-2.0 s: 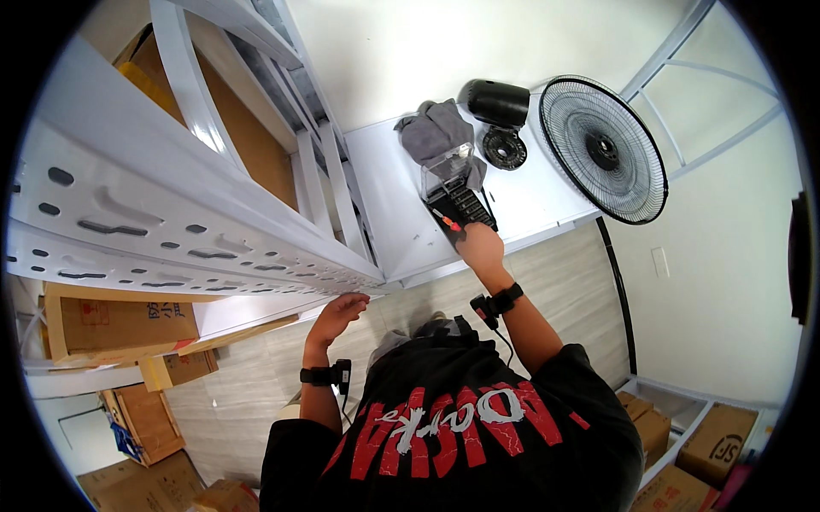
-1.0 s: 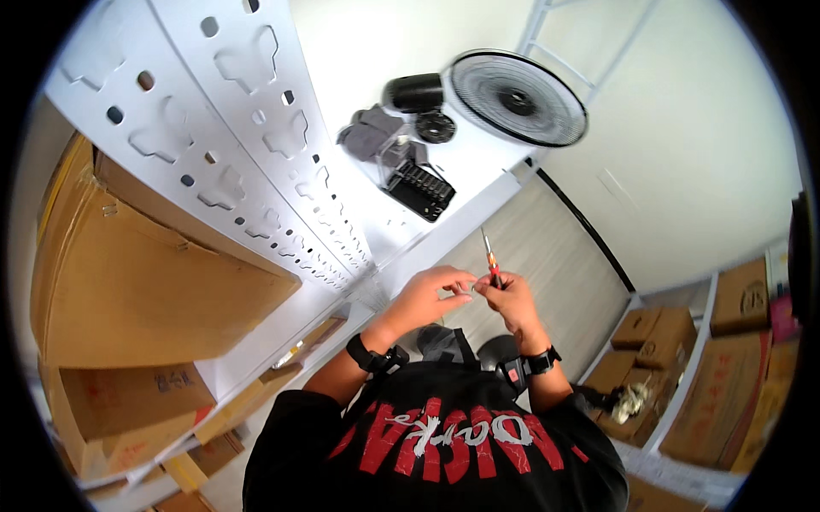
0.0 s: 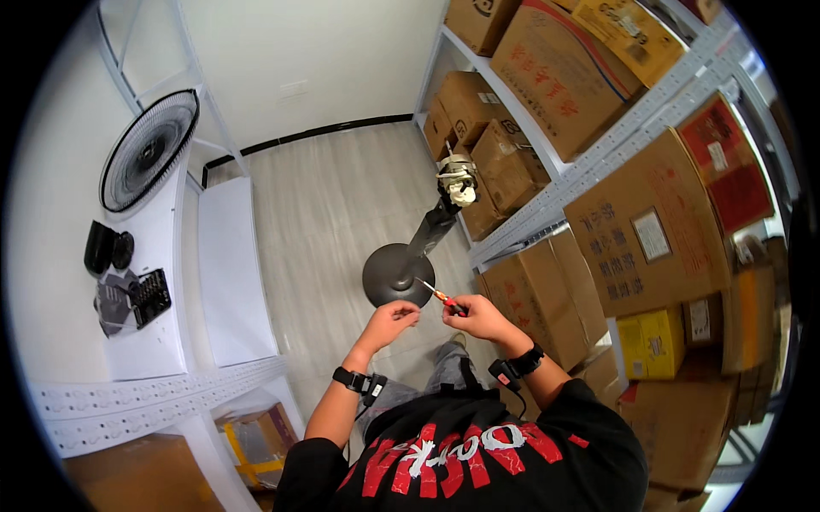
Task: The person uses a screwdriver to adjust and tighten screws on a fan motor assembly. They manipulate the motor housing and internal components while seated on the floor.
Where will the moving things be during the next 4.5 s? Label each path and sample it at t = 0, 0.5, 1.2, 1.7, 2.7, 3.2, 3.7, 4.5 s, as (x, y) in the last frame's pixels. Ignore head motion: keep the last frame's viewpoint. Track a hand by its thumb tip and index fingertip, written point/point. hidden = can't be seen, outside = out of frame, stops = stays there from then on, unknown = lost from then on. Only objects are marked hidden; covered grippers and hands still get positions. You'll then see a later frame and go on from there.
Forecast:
red and black screwdriver: (446, 300) (487, 341) (486, 341) (482, 346) (492, 341) (484, 302) (471, 273) (436, 272)
small beige stool: hidden hidden (418, 412) (418, 412) (426, 427) (420, 373) (407, 340) hidden
left hand: (415, 318)/(417, 315) (443, 399)/(433, 403) (461, 431)/(455, 437) (468, 443)/(462, 459) (437, 438)/(431, 441) (428, 360)/(421, 367) (409, 320)/(406, 325) (389, 277)/(391, 271)
right hand: (443, 320)/(447, 319) (487, 348)/(486, 346) (487, 352)/(486, 350) (482, 355)/(481, 353) (490, 352)/(491, 349) (485, 315)/(487, 312) (469, 285)/(473, 285) (433, 285)/(436, 278)

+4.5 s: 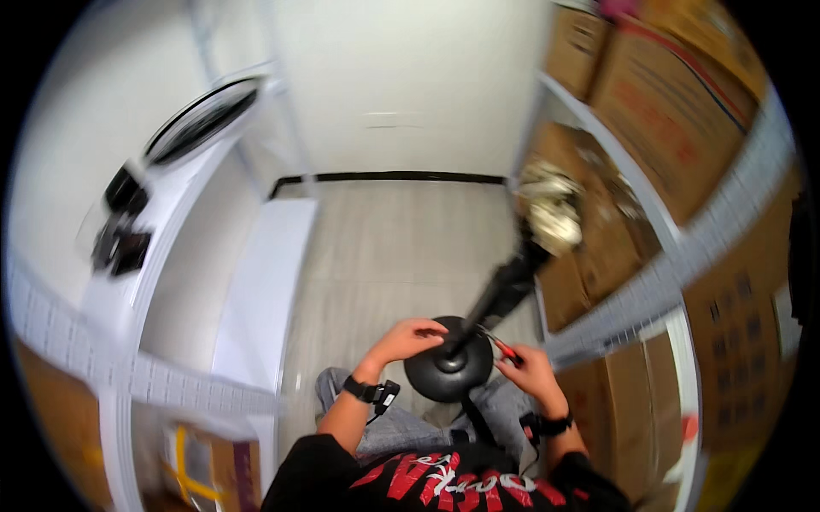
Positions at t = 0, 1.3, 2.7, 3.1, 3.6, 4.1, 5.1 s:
red and black screwdriver: (505, 349) (525, 356) (538, 372) (540, 345) (544, 326) (530, 325) (548, 332)
small metal screw: hidden (495, 315) (500, 318) (499, 295) (500, 282) (497, 276) (522, 279)
left hand: (437, 341)/(443, 333) (477, 313)/(482, 312) (494, 310)/(499, 308) (491, 287)/(495, 285) (489, 273)/(494, 272) (487, 271)/(493, 272) (487, 265)/(510, 270)
right hand: (496, 366)/(502, 357) (525, 376)/(532, 345) (538, 392)/(547, 368) (549, 371)/(557, 358) (548, 361)/(557, 352) (540, 365)/(543, 359) (543, 365)/(564, 354)

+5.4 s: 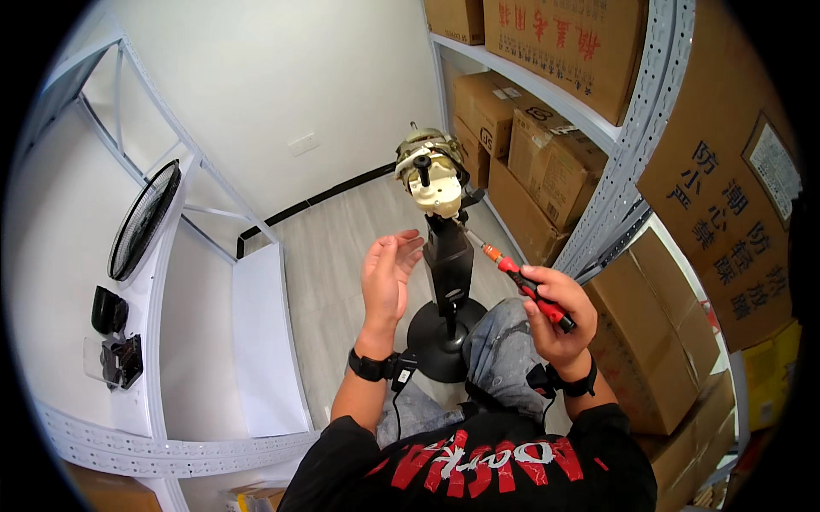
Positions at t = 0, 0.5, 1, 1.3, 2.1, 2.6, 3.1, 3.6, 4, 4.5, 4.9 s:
red and black screwdriver: (511, 269) (497, 222) (492, 215) (488, 216) (494, 215) (494, 214) (491, 216) (499, 207) stops
small metal screw: (460, 224) (443, 177) hidden hidden hidden hidden hidden hidden hidden hidden hidden
left hand: (384, 238)/(403, 234) (415, 210)/(384, 169) (433, 213)/(407, 181) (442, 212)/(413, 185) (461, 231)/(409, 189) (458, 230)/(414, 194) (459, 227)/(406, 184) (456, 222)/(405, 178) (455, 220)/(403, 175) stops
right hand: (519, 303)/(540, 288) (498, 252)/(519, 233) (494, 245)/(511, 226) (488, 245)/(501, 228) (507, 242)/(517, 221) (509, 246)/(527, 236) (506, 247)/(520, 229) (518, 236)/(531, 219) (515, 236)/(522, 217) (514, 237)/(518, 215) (516, 236)/(515, 215)

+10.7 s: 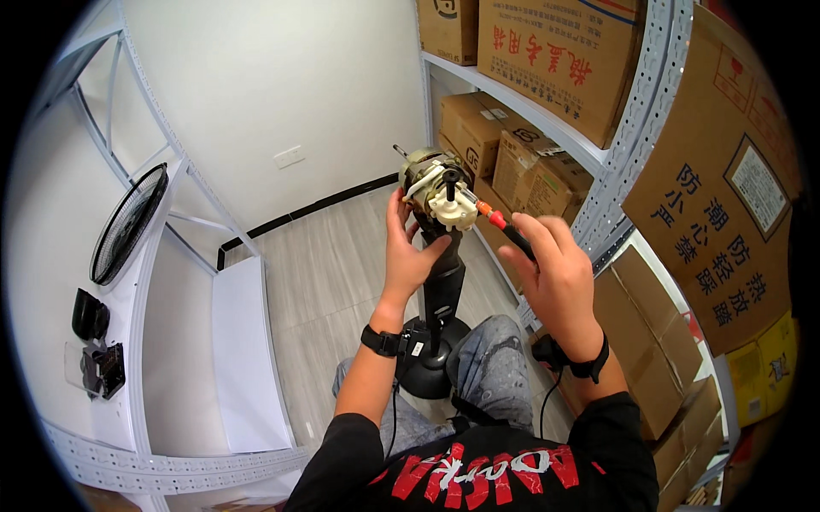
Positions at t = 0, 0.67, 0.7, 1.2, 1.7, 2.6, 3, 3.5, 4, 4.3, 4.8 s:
right hand: (516, 250)/(518, 228) (514, 250)/(514, 228) (516, 250)/(516, 227) (518, 245)/(519, 224) (518, 247)/(516, 222) (513, 247)/(516, 238) (509, 251)/(512, 231) (513, 244)/(514, 226) (517, 240)/(520, 224) (514, 243)/(518, 233) (502, 240)/(516, 224)

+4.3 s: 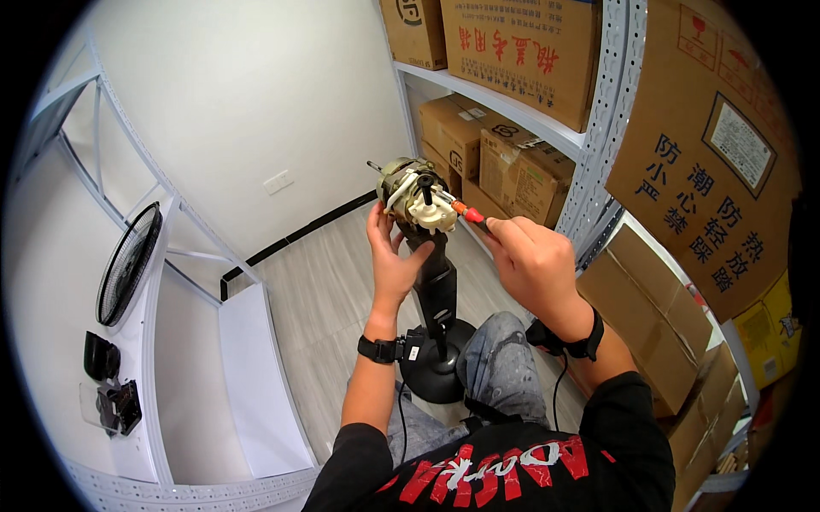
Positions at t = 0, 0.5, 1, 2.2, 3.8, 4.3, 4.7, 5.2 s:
red and black screwdriver: (477, 218) (479, 216) (510, 194) (484, 273) (481, 300) (483, 299) (484, 301) (483, 291)
small metal screw: hidden hidden hidden hidden (419, 285) (430, 288) (432, 284) (434, 267)
left hand: (431, 243)/(380, 202) (430, 242)/(377, 202) (457, 225)/(406, 184) (133, 407)/(133, 401) (404, 283)/(407, 277) (423, 283)/(426, 281) (423, 278)/(429, 278) (421, 267)/(432, 264)
right hand: (494, 239)/(496, 228) (483, 238)/(494, 220) (522, 206)/(520, 192) (500, 288)/(488, 270) (501, 315)/(493, 295) (503, 313)/(495, 295) (503, 317)/(498, 296) (503, 310)/(500, 291)

